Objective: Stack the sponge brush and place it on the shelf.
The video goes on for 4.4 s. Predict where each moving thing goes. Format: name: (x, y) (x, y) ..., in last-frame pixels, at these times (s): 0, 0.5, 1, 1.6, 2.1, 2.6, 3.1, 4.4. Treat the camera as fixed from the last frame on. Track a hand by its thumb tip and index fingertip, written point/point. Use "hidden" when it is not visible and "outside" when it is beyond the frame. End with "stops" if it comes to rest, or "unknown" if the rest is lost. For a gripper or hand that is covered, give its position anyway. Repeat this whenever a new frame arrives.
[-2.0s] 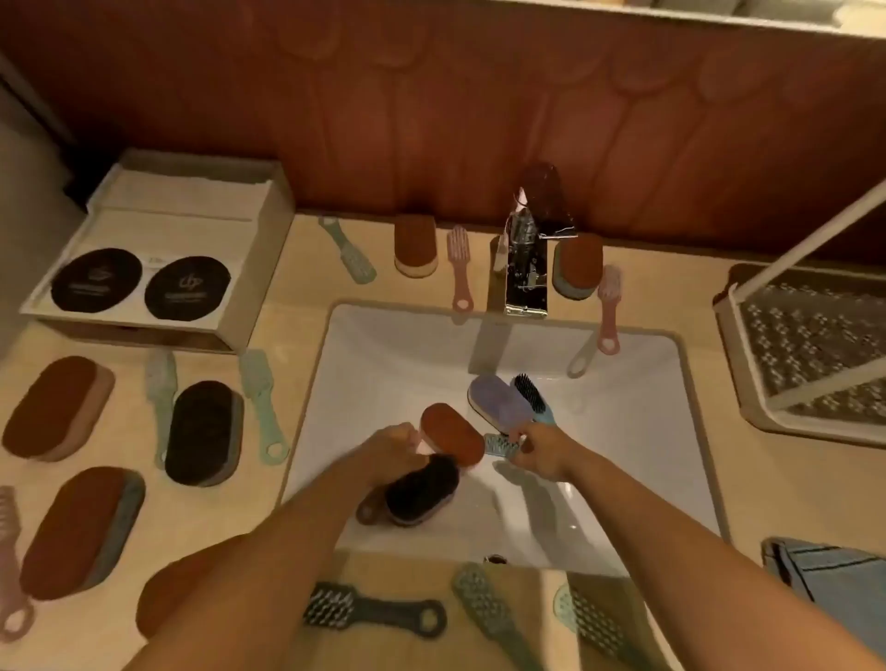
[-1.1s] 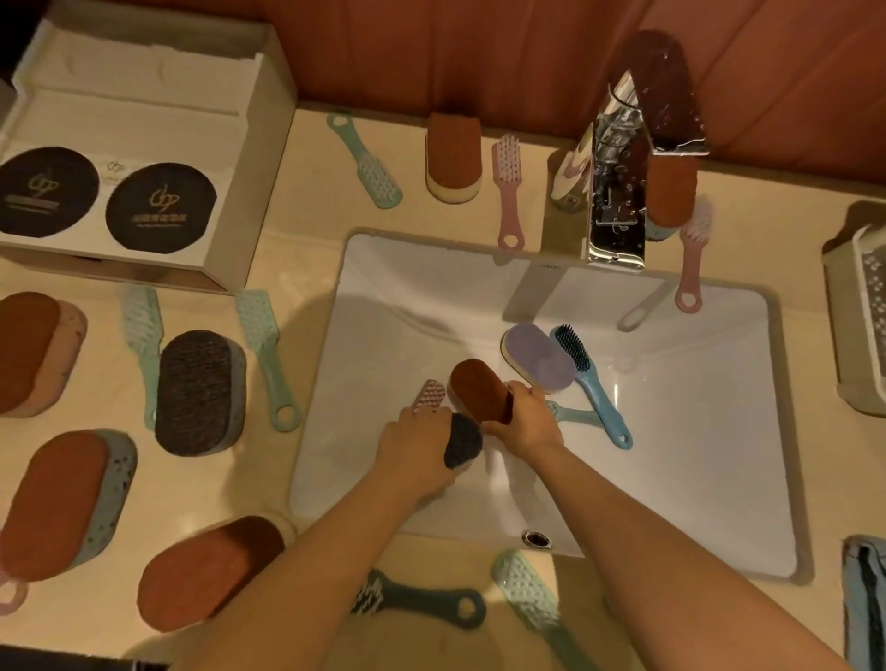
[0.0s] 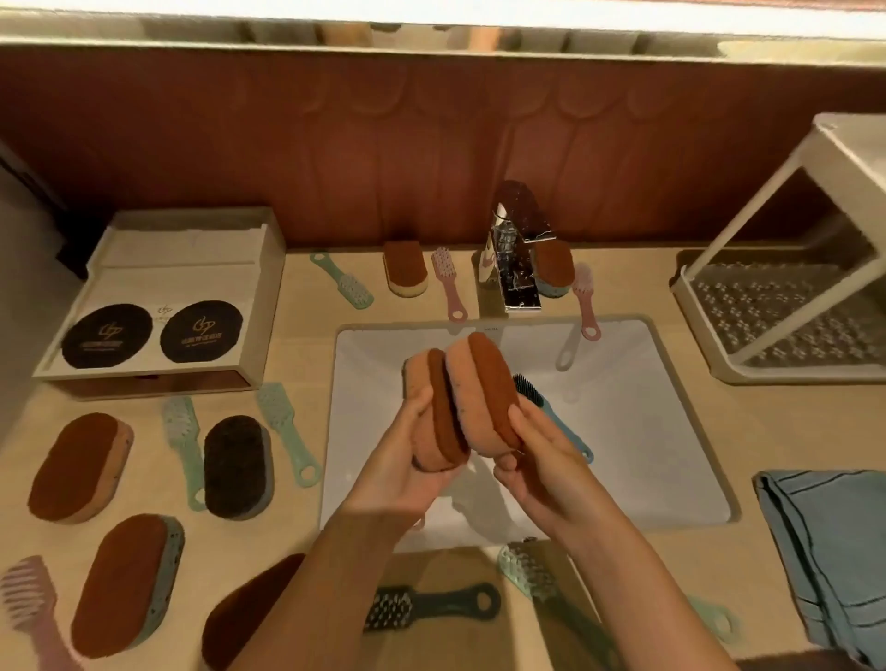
pink sponge with dark gray and brown pads: (435, 410) (451, 412) (546, 389) (641, 295) (820, 140) outside outside outside
pink sponge with purple and brown pads: (483, 394) (493, 400) (574, 437) (650, 344) (822, 201) outside outside outside
left hand: (436, 390)/(459, 379) (474, 394)/(500, 391) (576, 435)/(555, 384) (648, 270)/(600, 269) (850, 96)/(798, 110) outside outside/(859, 102) outside
right hand: (502, 407)/(485, 393) (505, 415)/(489, 400) (593, 335)/(573, 305) (679, 256)/(656, 268) outside/(842, 113) outside outside outside

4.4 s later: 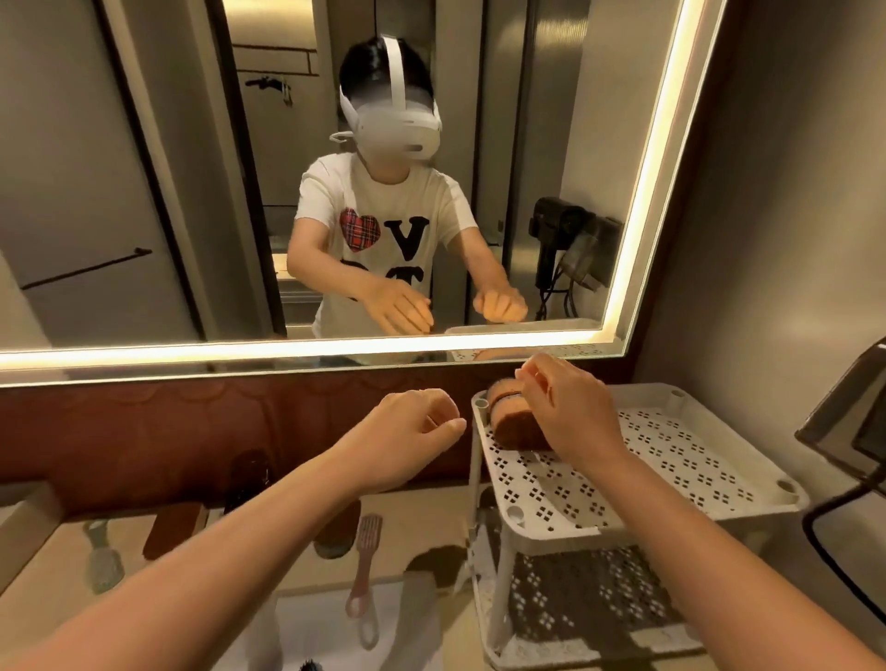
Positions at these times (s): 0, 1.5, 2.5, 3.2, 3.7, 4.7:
yellow sponge with purple and brown pads: (174, 530) (171, 534) (108, 531) (142, 623) outside (222, 666)
blue sponge with dark gray and brown pads: (336, 530) (330, 521) (312, 514) (222, 627) outside outside
left hand: (470, 416)/(470, 412) (163, 535)/(147, 519) (106, 530)/(115, 529) outside/(131, 590) outside/(152, 640) (221, 661)/(233, 631)
right hand: (519, 369)/(520, 374) (306, 544)/(307, 499) (303, 510)/(298, 504) (158, 651)/(226, 575) outside/(210, 618) outside/(246, 639)

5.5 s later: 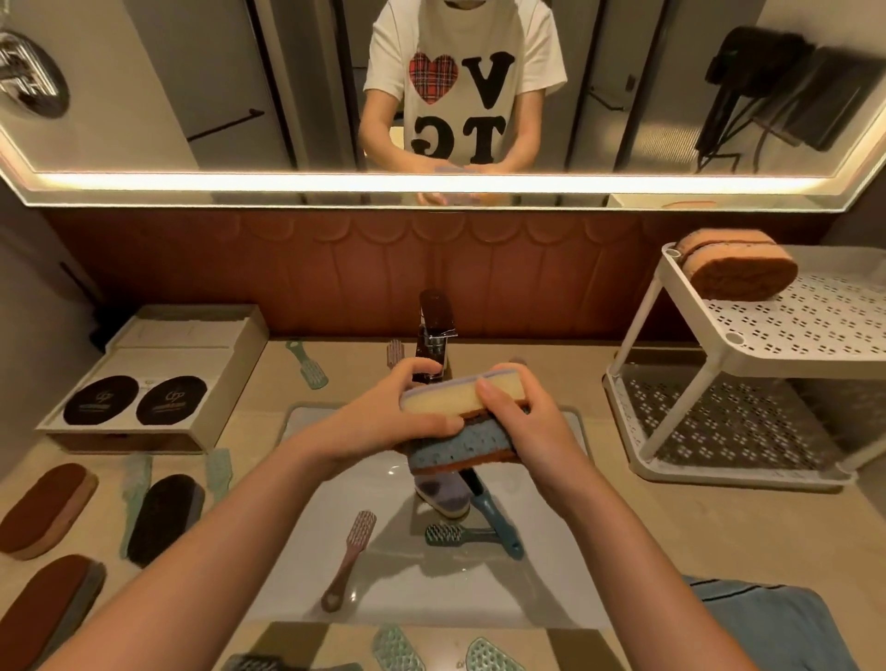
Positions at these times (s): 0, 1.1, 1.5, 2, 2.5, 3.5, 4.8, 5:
yellow sponge with purple and brown pads: (462, 396) (430, 404) (481, 376) (584, 298) (750, 225) (765, 270) stops
blue sponge with dark gray and brown pads: (464, 445) (442, 452) (495, 417) (594, 338) (765, 264) (788, 300) stops
left hand: (467, 425)/(453, 371) (437, 395)/(433, 421) (502, 355)/(481, 374) (553, 266)/(552, 258) (717, 181)/(691, 224) (761, 290)/(739, 273) (762, 289)/(738, 269) (752, 286)/(731, 260)
right hand: (476, 378)/(480, 375) (452, 395)/(438, 425) (498, 363)/(481, 388) (610, 304)/(600, 280) (790, 237)/(776, 212) (800, 270)/(793, 287) (800, 274)/(810, 283) (813, 264)/(818, 264)

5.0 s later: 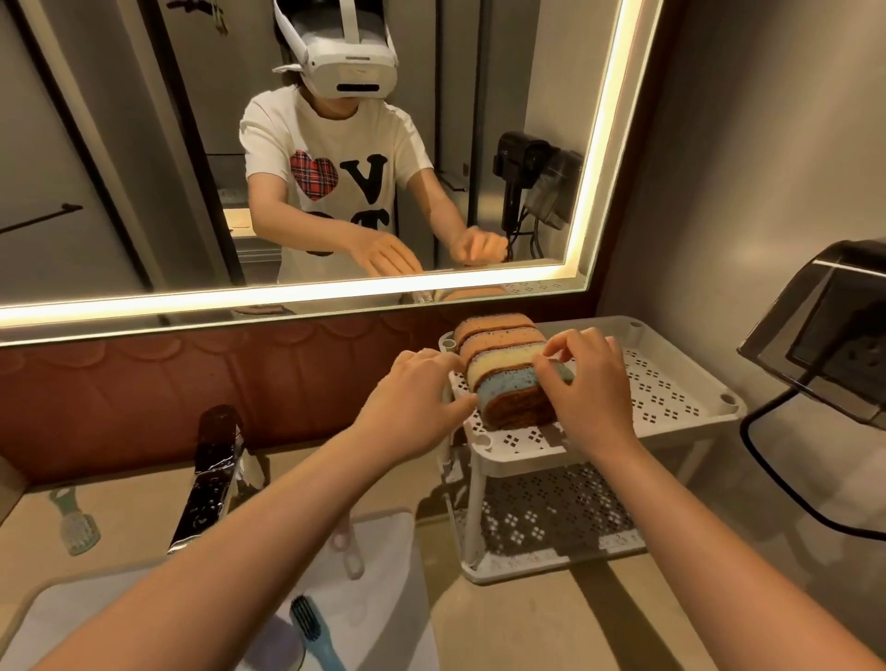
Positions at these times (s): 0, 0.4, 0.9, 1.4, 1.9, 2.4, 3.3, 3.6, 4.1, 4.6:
yellow sponge with purple and brown pads: (274, 646) (274, 646) (274, 646) (260, 642) (266, 638) (274, 635) (230, 655) (241, 663) (263, 634) (249, 670)
left hand: (481, 387)/(470, 357) (321, 481)/(334, 460) (69, 659)/(88, 642) outside outside outside outside (132, 668)/(179, 660) (180, 641)/(228, 635) (195, 662)/(201, 608)
right hand: (538, 354)/(546, 352) (346, 455)/(347, 452) outside outside outside outside/(237, 664) (202, 644)/(191, 623) (233, 653)/(213, 633) (259, 618)/(234, 606) (248, 583)/(245, 569)

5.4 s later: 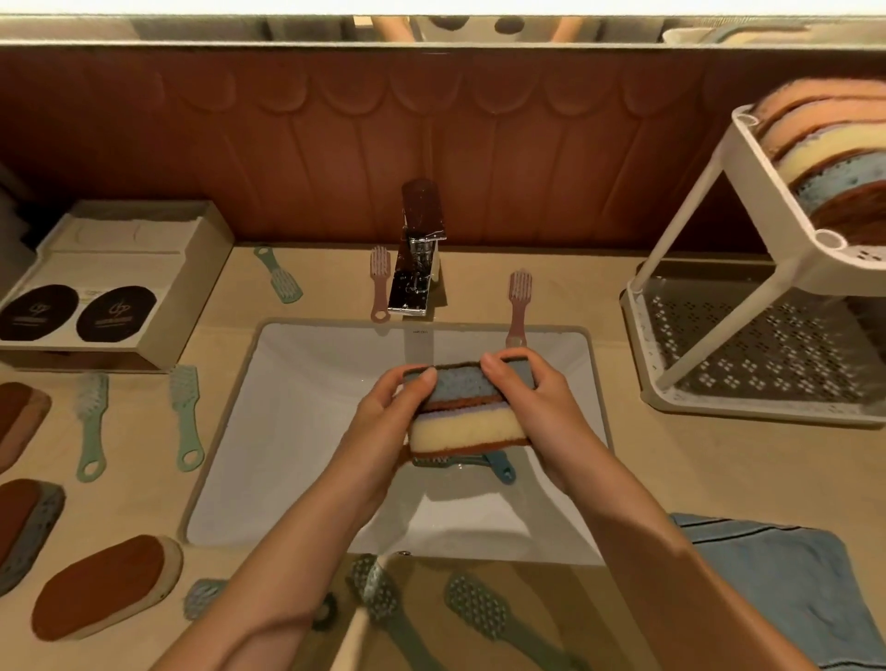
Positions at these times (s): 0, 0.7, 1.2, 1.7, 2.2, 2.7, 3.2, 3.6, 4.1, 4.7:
blue sponge with dark gray and brown pads: (467, 383) (410, 362) (401, 350) (424, 312) (522, 260) (872, 134) outside outside outside outside
yellow sponge with purple and brown pads: (468, 430) (428, 428) (395, 431) (417, 399) (515, 328) (846, 230) outside outside outside outside
left hand: (431, 372)/(443, 369) (417, 333)/(407, 326) (427, 324)/(420, 339) (453, 291)/(435, 321) (490, 207)/(492, 223) (792, 75)/(729, 151) outside outside outside outside
right hand: (479, 354)/(482, 360) (435, 343)/(431, 345) (441, 344)/(409, 377) (466, 322)/(441, 352) (547, 280)/(565, 212) (862, 170)/(872, 136) outside outside outside outside

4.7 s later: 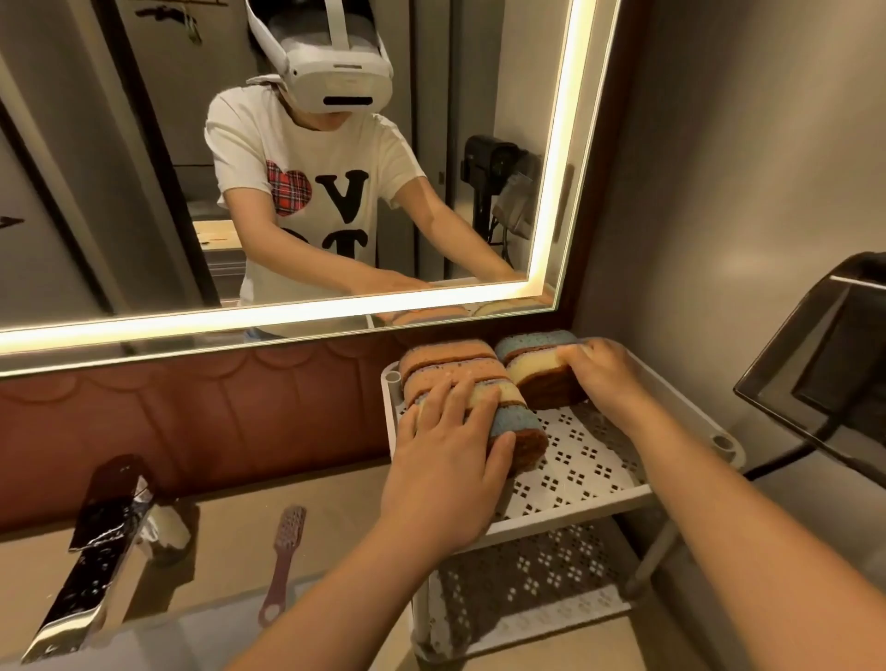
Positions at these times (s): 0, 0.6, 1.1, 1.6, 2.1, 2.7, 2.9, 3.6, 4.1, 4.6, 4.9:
blue sponge with dark gray and brown pads: (536, 344) (539, 344) (539, 346) (514, 374) hidden hidden hidden hidden hidden hidden hidden
yellow sponge with purple and brown pads: (544, 375) (547, 375) (545, 377) (538, 411) hidden hidden hidden hidden hidden hidden hidden
left hand: (511, 423)/(501, 371) (510, 426)/(500, 377) (509, 422)/(495, 374) (380, 503)/(367, 512) outside outside outside outside outside outside outside
right hand: (554, 336)/(566, 353) (559, 344)/(589, 343) (555, 343)/(581, 326) (383, 455)/(382, 451) outside outside outside outside outside outside outside

